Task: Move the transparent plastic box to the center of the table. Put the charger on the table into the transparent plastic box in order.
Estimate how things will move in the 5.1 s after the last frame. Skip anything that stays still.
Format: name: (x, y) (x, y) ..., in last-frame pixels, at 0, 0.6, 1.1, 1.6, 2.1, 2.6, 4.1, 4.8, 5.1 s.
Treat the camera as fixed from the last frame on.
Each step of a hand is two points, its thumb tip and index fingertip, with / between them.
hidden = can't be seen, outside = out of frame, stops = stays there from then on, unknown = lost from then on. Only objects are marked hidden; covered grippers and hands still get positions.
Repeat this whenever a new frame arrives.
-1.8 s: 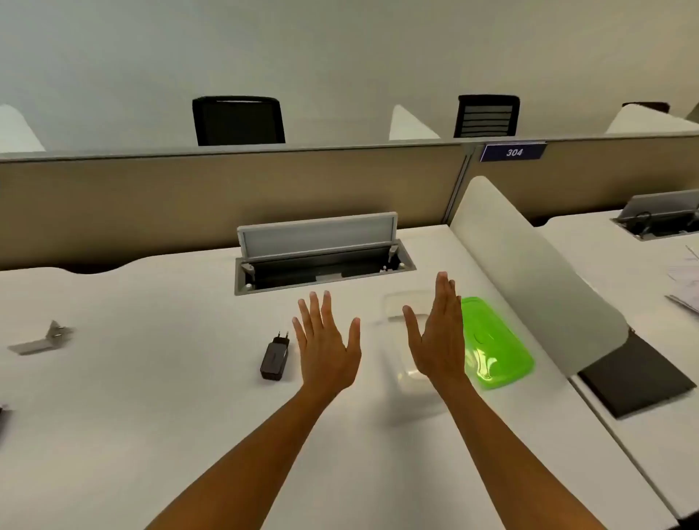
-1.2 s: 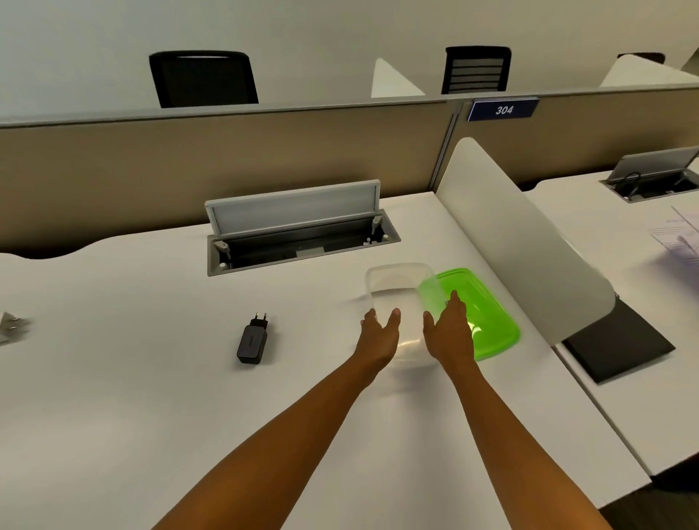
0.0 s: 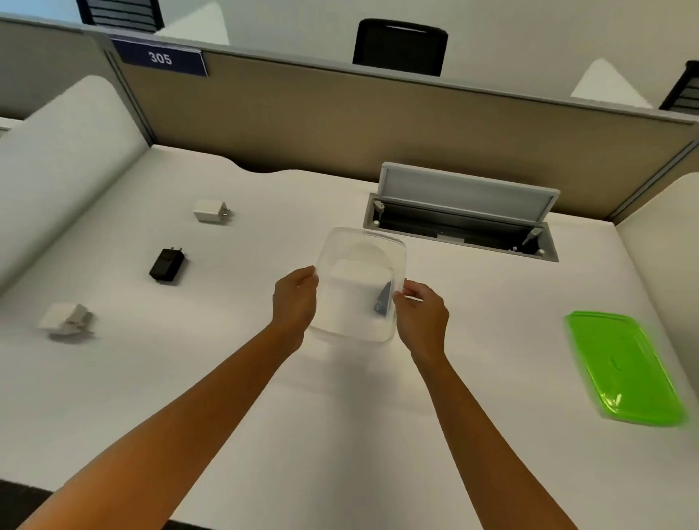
transparent plastic box: (357, 285) (313, 308) (311, 308) (308, 309) (313, 308) stops
long dark grey charger: (383, 298) (383, 298) (390, 295) (354, 264) (299, 344) (303, 348) stops
large white charger: (66, 319) (66, 319) (66, 319) (66, 319) (66, 319) (66, 319) (184, 293) (324, 324) (325, 325)
left hand: (316, 277)/(322, 270) (271, 303)/(272, 294) (271, 304)/(272, 301) (270, 305)/(275, 304) (271, 302)/(272, 301) (225, 301)/(226, 298) (200, 289)/(178, 281) (303, 327)/(334, 318) (318, 327)/(332, 307)
right hand: (400, 290)/(408, 281) (353, 312)/(360, 305) (377, 291)/(408, 294) (348, 279)/(359, 259) (308, 351)/(311, 343) (304, 319)/(300, 317) (346, 304)/(355, 288) (346, 315)/(357, 309) (348, 316)/(357, 311)

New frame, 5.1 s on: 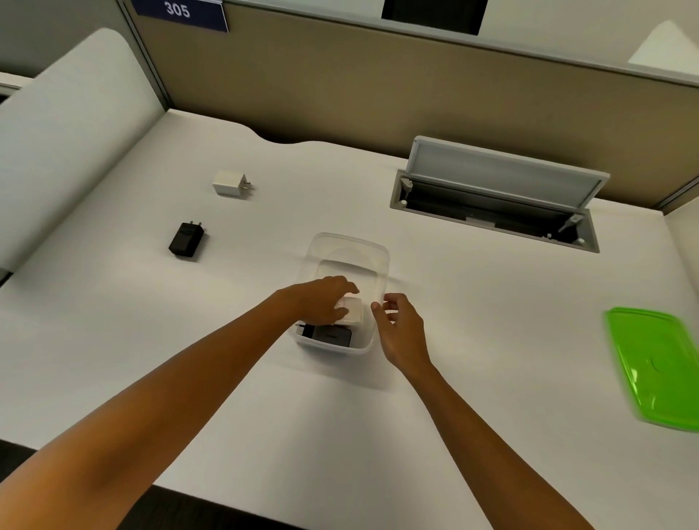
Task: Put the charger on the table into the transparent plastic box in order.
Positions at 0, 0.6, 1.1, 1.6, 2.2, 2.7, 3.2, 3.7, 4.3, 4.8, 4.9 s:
short black charger: (187, 239) (187, 239) (187, 239) (187, 239) (225, 242) (288, 237) (349, 275) (349, 293) (361, 285) stops
left hand: (342, 313)/(357, 292) (342, 319)/(355, 293) (328, 299)/(347, 285) (238, 247)/(224, 228) (230, 245)/(213, 244) (296, 231)/(279, 213) (343, 284)/(344, 260) (333, 277)/(344, 274) (294, 220)/(302, 215) (228, 205)/(236, 171) (225, 209)/(234, 174)
right hand: (376, 303)/(384, 297) (376, 303)/(383, 300) (377, 301)/(382, 300) (383, 285)/(387, 282) (383, 286)/(387, 281) (383, 286)/(387, 282) (380, 289)/(388, 283) (381, 289)/(386, 284) (392, 278)/(393, 272) (392, 273)/(396, 264) (392, 273)/(395, 264)

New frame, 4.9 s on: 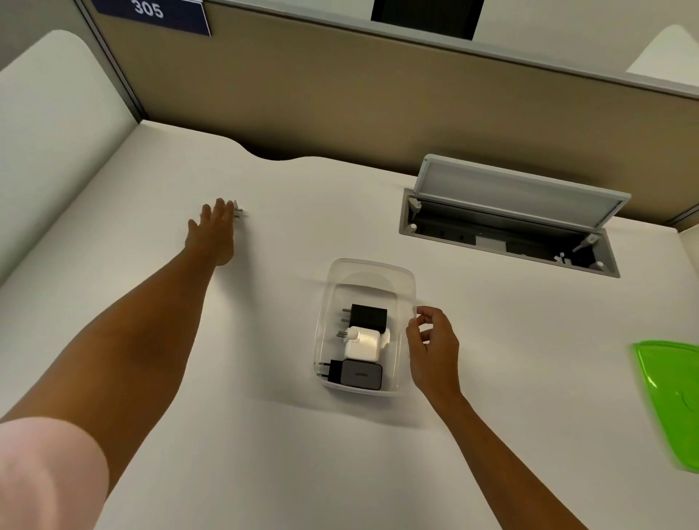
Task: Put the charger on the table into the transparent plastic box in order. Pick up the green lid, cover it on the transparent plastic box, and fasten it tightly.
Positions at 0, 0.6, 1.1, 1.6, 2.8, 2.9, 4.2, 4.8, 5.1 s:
transparent plastic box: (366, 326) (366, 326) (366, 326) (366, 326) (428, 344) (428, 345) (434, 351) (437, 353) (438, 361)
green plastic lid: (673, 401) (673, 401) (673, 401) (673, 401) (673, 401) (673, 401) (608, 396) (542, 276) (453, 327)
small white charger: (234, 211) (265, 237) (381, 287) (399, 304) (445, 324) (445, 324) (445, 324) (445, 324) hidden
left hand: (215, 243)/(223, 202) (270, 252)/(260, 227) (390, 304)/(374, 273) (397, 311)/(389, 285) (394, 334)/(392, 319) (395, 334)/(392, 319) (394, 335)/(393, 321) (397, 335)/(396, 321) (400, 336)/(412, 329)
right hand: (413, 320)/(416, 311) (413, 321)/(414, 313) (415, 323)/(419, 314) (429, 335)/(433, 325) (570, 378)/(583, 368) (598, 388)/(618, 376) (581, 405)/(580, 382) (632, 329)/(631, 321) (516, 369)/(510, 358)

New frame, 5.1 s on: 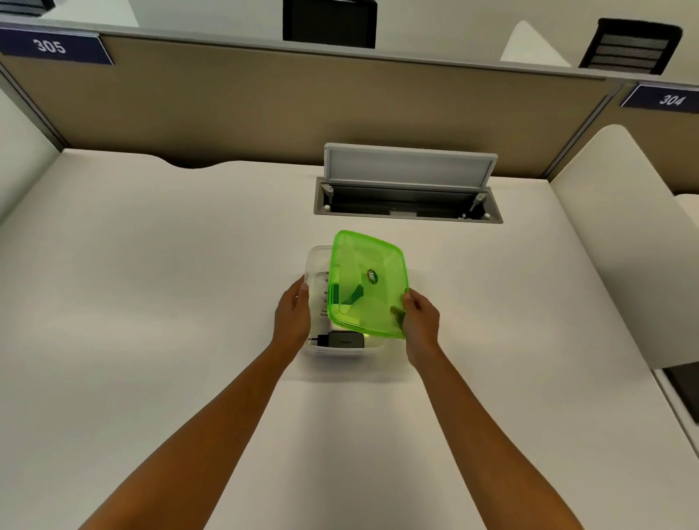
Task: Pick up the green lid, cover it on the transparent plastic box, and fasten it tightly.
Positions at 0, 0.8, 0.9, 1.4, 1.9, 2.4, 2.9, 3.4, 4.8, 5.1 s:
green plastic lid: (368, 284) (344, 298) (343, 299) (343, 298) (344, 299) (346, 308) stops
left hand: (303, 285)/(316, 281) (312, 331)/(309, 315) (310, 335)/(307, 317) (307, 337)/(304, 317) (309, 337)/(305, 316) (313, 269)/(304, 285) (316, 244)/(310, 271) (311, 247)/(307, 271) (326, 251)/(322, 256) (326, 268)/(323, 254)
right hand: (406, 298)/(403, 292) (367, 306)/(385, 294) (367, 307)/(384, 293) (372, 323)/(385, 324) (374, 334)/(385, 328) (375, 348)/(386, 330) (376, 349)/(384, 328) (376, 352)/(385, 327) (365, 288)/(382, 270) (347, 300)/(381, 273)

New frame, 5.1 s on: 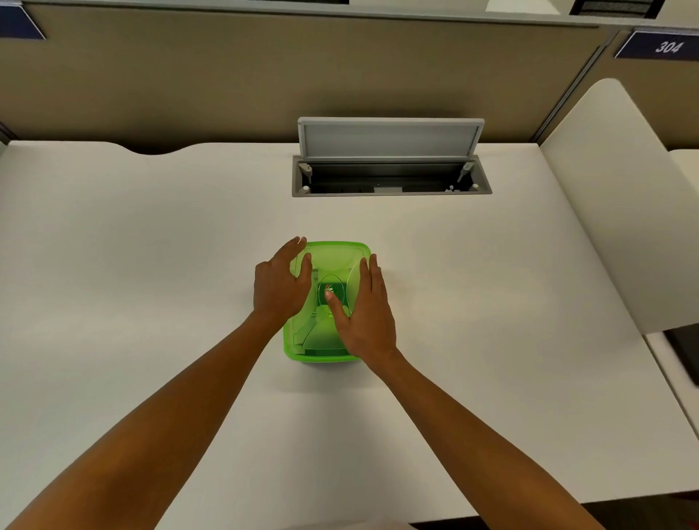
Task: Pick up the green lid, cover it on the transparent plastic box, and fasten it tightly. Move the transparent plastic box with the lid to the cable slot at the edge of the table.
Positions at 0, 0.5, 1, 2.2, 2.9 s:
transparent plastic box: (329, 306) (329, 306) (333, 314) (309, 223) (304, 209)
green plastic lid: (329, 302) (329, 301) (333, 306) (308, 213) (303, 199)
left hand: (306, 257)/(302, 242) (310, 256)/(302, 240) (297, 252)/(281, 263) (252, 215)/(260, 217) (251, 200)/(254, 204)
right hand: (329, 290)/(365, 258) (327, 296)/(359, 258) (402, 286)/(410, 277) (358, 209)/(361, 204) (352, 193)/(355, 190)

